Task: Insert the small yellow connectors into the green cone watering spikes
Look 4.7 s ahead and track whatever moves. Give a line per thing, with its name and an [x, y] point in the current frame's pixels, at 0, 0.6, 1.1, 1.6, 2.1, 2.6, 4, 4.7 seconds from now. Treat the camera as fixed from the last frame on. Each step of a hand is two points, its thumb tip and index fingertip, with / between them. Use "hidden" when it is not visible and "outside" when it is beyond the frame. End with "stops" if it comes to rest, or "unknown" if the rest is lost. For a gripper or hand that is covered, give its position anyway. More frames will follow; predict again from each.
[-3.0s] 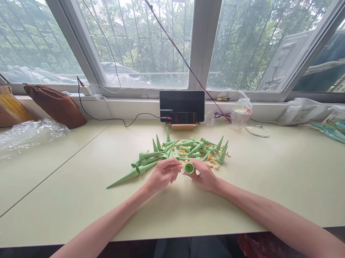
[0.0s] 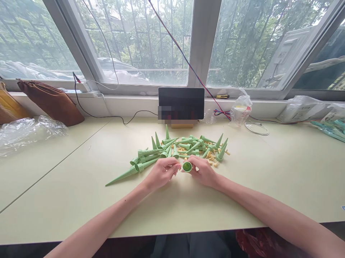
left hand: [182, 165]/[178, 174] [180, 156]/[176, 171] [181, 160]/[177, 177] [183, 164]/[178, 175] [183, 165]/[177, 175] [182, 162]/[179, 172] [183, 167]/[178, 179] [180, 166]/[176, 176]
right hand: [184, 170]/[186, 170] [188, 164]/[182, 163] [190, 164]/[181, 162] [189, 165]/[182, 165] [186, 169]/[184, 170] [184, 169]/[185, 170] [190, 166]/[183, 165] [183, 174]/[185, 175]

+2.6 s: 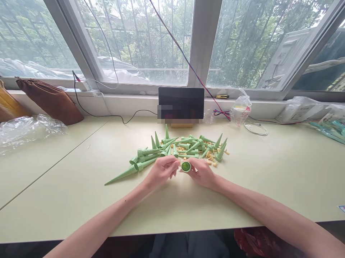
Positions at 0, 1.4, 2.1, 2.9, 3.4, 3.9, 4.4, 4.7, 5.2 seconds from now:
green cone watering spike: [186, 166] [185, 168] [186, 169] [187, 161] [187, 164] [186, 166] [187, 169] [187, 170] [183, 156]
small yellow connector: [180, 167] [180, 170] [180, 170] [181, 163] [182, 166] [181, 169] [182, 167] [182, 166] [179, 159]
right hand: [183, 169]/[184, 170] [189, 165]/[182, 165] [182, 174]/[185, 174] [194, 161]/[182, 156] [193, 164]/[182, 160] [191, 166]/[183, 163] [193, 169]/[183, 166] [192, 169]/[183, 166] [187, 158]/[184, 152]

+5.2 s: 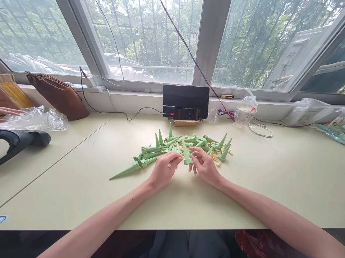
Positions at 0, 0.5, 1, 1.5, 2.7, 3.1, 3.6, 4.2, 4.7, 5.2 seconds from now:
green cone watering spike: [187, 155] [187, 154] [187, 156] [186, 158] [187, 157] [187, 157] [188, 154] [184, 159] [180, 159] [179, 171]
small yellow connector: [182, 158] [183, 156] [183, 159] [182, 160] [182, 158] [182, 159] [182, 157] [180, 163] [185, 163] [185, 175]
left hand: [181, 158]/[182, 163] [181, 158]/[183, 162] [181, 159]/[182, 166] [185, 158]/[180, 169] [183, 160]/[179, 168] [183, 159]/[179, 168] [178, 149]/[181, 159] [184, 156]/[188, 152] [184, 157]/[183, 154] [182, 165]/[184, 162]
right hand: [191, 157]/[188, 150] [189, 156]/[186, 159] [187, 161]/[189, 164] [184, 168]/[189, 168] [186, 164]/[188, 166] [187, 164]/[187, 165] [190, 157]/[185, 155] [187, 160]/[183, 152] [187, 159]/[185, 154] [193, 154]/[191, 153]

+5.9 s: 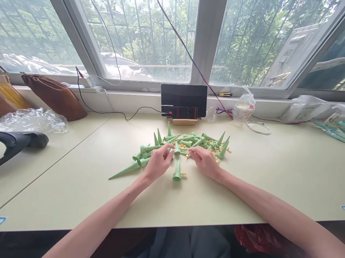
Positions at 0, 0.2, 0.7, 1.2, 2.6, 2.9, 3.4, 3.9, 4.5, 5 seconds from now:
green cone watering spike: [177, 173] [177, 173] [177, 173] [177, 173] [177, 173] [177, 173] [177, 173] [177, 173] [179, 174] [183, 165]
small yellow connector: [183, 174] [183, 174] [183, 174] [183, 174] [183, 174] [183, 174] [183, 174] [183, 174] [186, 170] [188, 167]
left hand: [174, 152]/[175, 153] [172, 150]/[174, 153] [176, 151]/[167, 162] [175, 152]/[176, 152] [181, 159]/[182, 164] [181, 159]/[182, 163] [181, 159]/[180, 165] [181, 160]/[178, 169] [189, 173]/[184, 175] [187, 175]/[189, 162]
right hand: [192, 153]/[187, 153] [192, 153]/[187, 153] [191, 154]/[186, 155] [190, 158]/[183, 160] [188, 160]/[183, 159] [187, 160]/[184, 158] [186, 157]/[185, 157] [191, 153]/[189, 157] stops

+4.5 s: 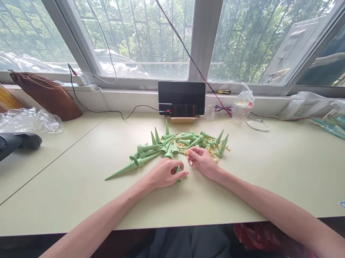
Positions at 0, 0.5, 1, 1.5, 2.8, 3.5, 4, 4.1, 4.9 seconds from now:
green cone watering spike: [178, 173] [181, 164] [177, 154] stops
small yellow connector: [185, 169] [187, 166] [182, 156] stops
left hand: [188, 172]/[183, 174] [185, 174]/[188, 161] [182, 161]/[182, 152] [181, 159]/[180, 150] [182, 161]/[183, 152] [180, 162]/[183, 153] [181, 163]/[183, 153] [181, 163]/[183, 152] [180, 163]/[178, 140]
right hand: [190, 150]/[189, 155] [189, 151]/[188, 154] [191, 150]/[190, 150] [190, 152]/[190, 152] [187, 155]/[185, 155] [186, 157]/[184, 156] stops

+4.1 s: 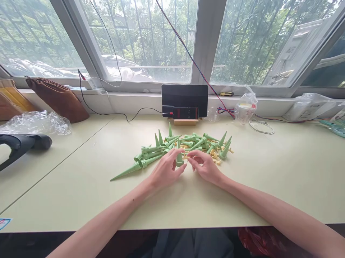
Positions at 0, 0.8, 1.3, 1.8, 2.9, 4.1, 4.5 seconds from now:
left hand: [184, 165]/[186, 154] [183, 165]/[181, 141] [185, 164]/[183, 147] [185, 164]/[184, 152] [185, 165]/[185, 154] stops
right hand: [188, 159]/[187, 158] [187, 159]/[187, 160] [188, 158]/[188, 158] [188, 157]/[188, 160] [187, 159]/[194, 168] stops

